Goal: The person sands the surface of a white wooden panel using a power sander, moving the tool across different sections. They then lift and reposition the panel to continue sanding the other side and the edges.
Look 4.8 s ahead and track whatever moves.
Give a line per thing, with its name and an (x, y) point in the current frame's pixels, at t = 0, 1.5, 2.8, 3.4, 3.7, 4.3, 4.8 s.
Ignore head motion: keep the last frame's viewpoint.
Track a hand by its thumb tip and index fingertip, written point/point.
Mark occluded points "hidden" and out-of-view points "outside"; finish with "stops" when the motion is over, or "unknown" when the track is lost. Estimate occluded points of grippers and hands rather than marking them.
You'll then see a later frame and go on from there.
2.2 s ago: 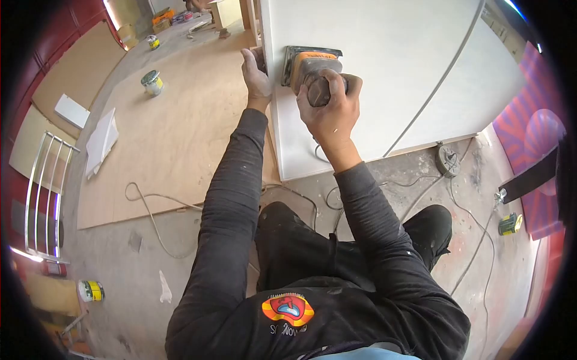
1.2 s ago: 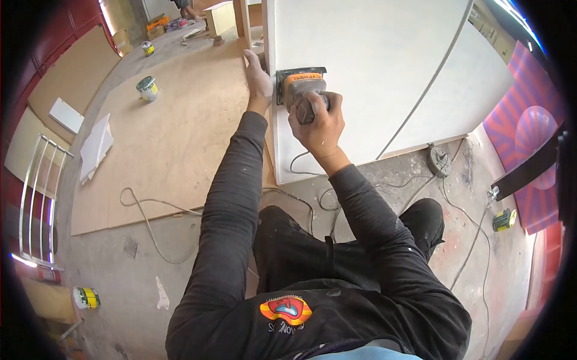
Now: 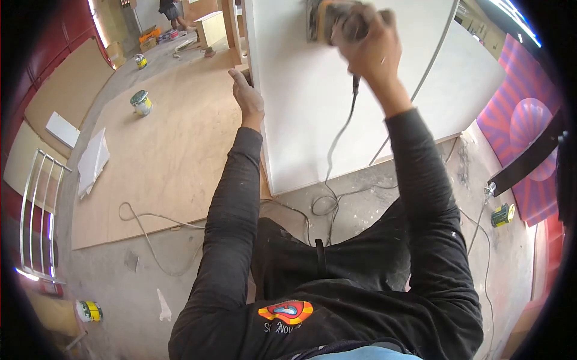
orange and grey power sander: (335, 22) hidden (416, 39) (405, 46) (376, 98) (396, 103) (405, 112)
left hand: (228, 71)/(260, 72) (235, 68)/(257, 71) (226, 69)/(238, 63) (235, 65)/(239, 58) (233, 64)/(232, 57) stops
right hand: (341, 25)/(352, 14) outside (426, 42)/(434, 45) (410, 48)/(420, 49) (372, 103)/(386, 102) (394, 108)/(408, 106) (404, 116)/(413, 116)

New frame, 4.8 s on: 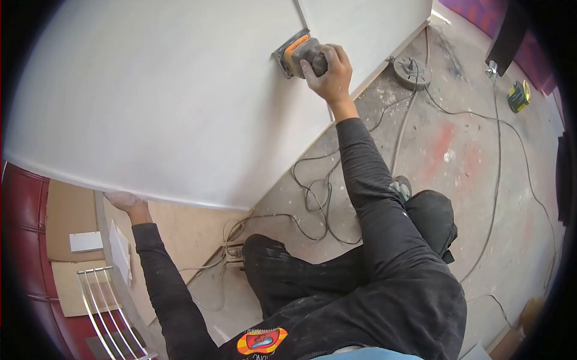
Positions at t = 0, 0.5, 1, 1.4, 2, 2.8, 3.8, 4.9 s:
orange and grey power sander: (301, 56) (277, 18) (315, 108) (270, 173) (302, 153) (308, 149) (327, 129) (295, 155)
left hand: (104, 177)/(108, 163) (104, 180)/(108, 167) (102, 180)/(107, 165) (99, 184)/(99, 175) (93, 187)/(91, 188) (88, 185)/(84, 180) (97, 186)/(104, 171) (98, 176)/(89, 172)
right hand: (304, 62)/(315, 53) (291, 6)/outside (317, 110)/(329, 106) (279, 173)/(288, 174) (312, 154)/(317, 154) (321, 151)/(323, 148) (339, 131)/(340, 129) (305, 156)/(308, 157)

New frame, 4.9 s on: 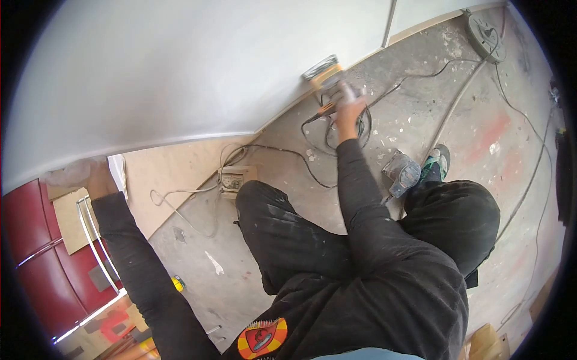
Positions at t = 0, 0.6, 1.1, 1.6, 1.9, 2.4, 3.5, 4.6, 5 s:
orange and grey power sander: (327, 78) (302, 94) (264, 133) (248, 134) (231, 134) (287, 115) (342, 64) outside (257, 54)
left hand: (45, 146)/(39, 141) (46, 136)/(36, 141) (48, 143)/(36, 156) (39, 177)/(39, 136) (38, 170)/(40, 135) (52, 143)/(40, 150) (44, 159)/(45, 139) (45, 166)/(45, 132) (41, 174)/(45, 134)
right hand: (342, 83)/(345, 85) (316, 96)/(318, 96) (279, 130)/(267, 127) (264, 132)/(249, 131) (253, 131)/(237, 131) (305, 112)/(292, 110) (351, 63)/(360, 67) outside (254, 75)/(270, 66)

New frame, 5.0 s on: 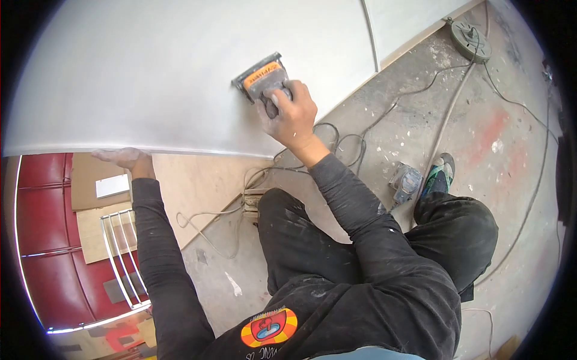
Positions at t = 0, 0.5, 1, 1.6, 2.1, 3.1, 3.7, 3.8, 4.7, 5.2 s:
orange and grey power sander: (264, 83) (304, 71) (295, 58) (275, 69) (260, 70) (315, 60) (245, 118) (237, 132) (312, 92) (252, 138)
right hand: (263, 98)/(273, 91) (309, 72)/(326, 70) (303, 60)/(323, 56) (273, 78)/(291, 65) (261, 78)/(274, 68) (327, 61)/(338, 60) (245, 132)/(251, 123) (239, 146)/(241, 140) (311, 105)/(320, 98) (257, 154)/(254, 150)

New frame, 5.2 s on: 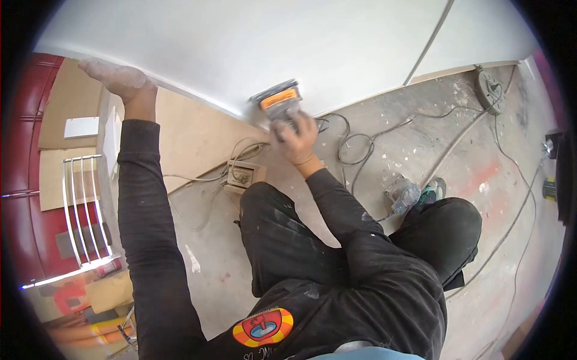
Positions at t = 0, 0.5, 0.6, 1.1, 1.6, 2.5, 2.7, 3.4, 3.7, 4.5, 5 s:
orange and grey power sander: (280, 106) (359, 96) (330, 107) (336, 93) (405, 80) (400, 91) (395, 87) (390, 74) (394, 66) (363, 98) (400, 93)
left hand: (79, 67)/(94, 36) (82, 62)/(96, 34) (81, 64)/(93, 37) (97, 47)/(92, 41) (81, 58)/(87, 49) (99, 50)/(82, 61) (94, 57)/(79, 66) (85, 65)/(81, 63) (96, 46)/(91, 48) unknown
right hand: (278, 125)/(280, 120) (373, 95)/(368, 93) (345, 105)/(338, 100) (360, 102)/(344, 94) (426, 94)/(409, 86) (418, 102)/(406, 99) (412, 101)/(399, 96) (406, 89)/(397, 91) (409, 78)/(408, 83) (382, 110)/(369, 108) (417, 99)/(404, 99)

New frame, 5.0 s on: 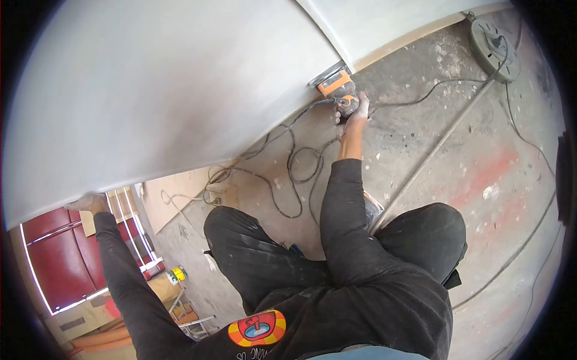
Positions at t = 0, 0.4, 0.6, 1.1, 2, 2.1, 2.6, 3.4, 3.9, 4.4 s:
orange and grey power sander: (338, 90) (319, 73) (296, 53) outside (289, 69) (262, 48) (63, 180) (122, 194) (189, 168) (227, 161)
right hand: (365, 91)/(347, 96) (357, 86)/(339, 79) (352, 73)/(322, 62) unknown

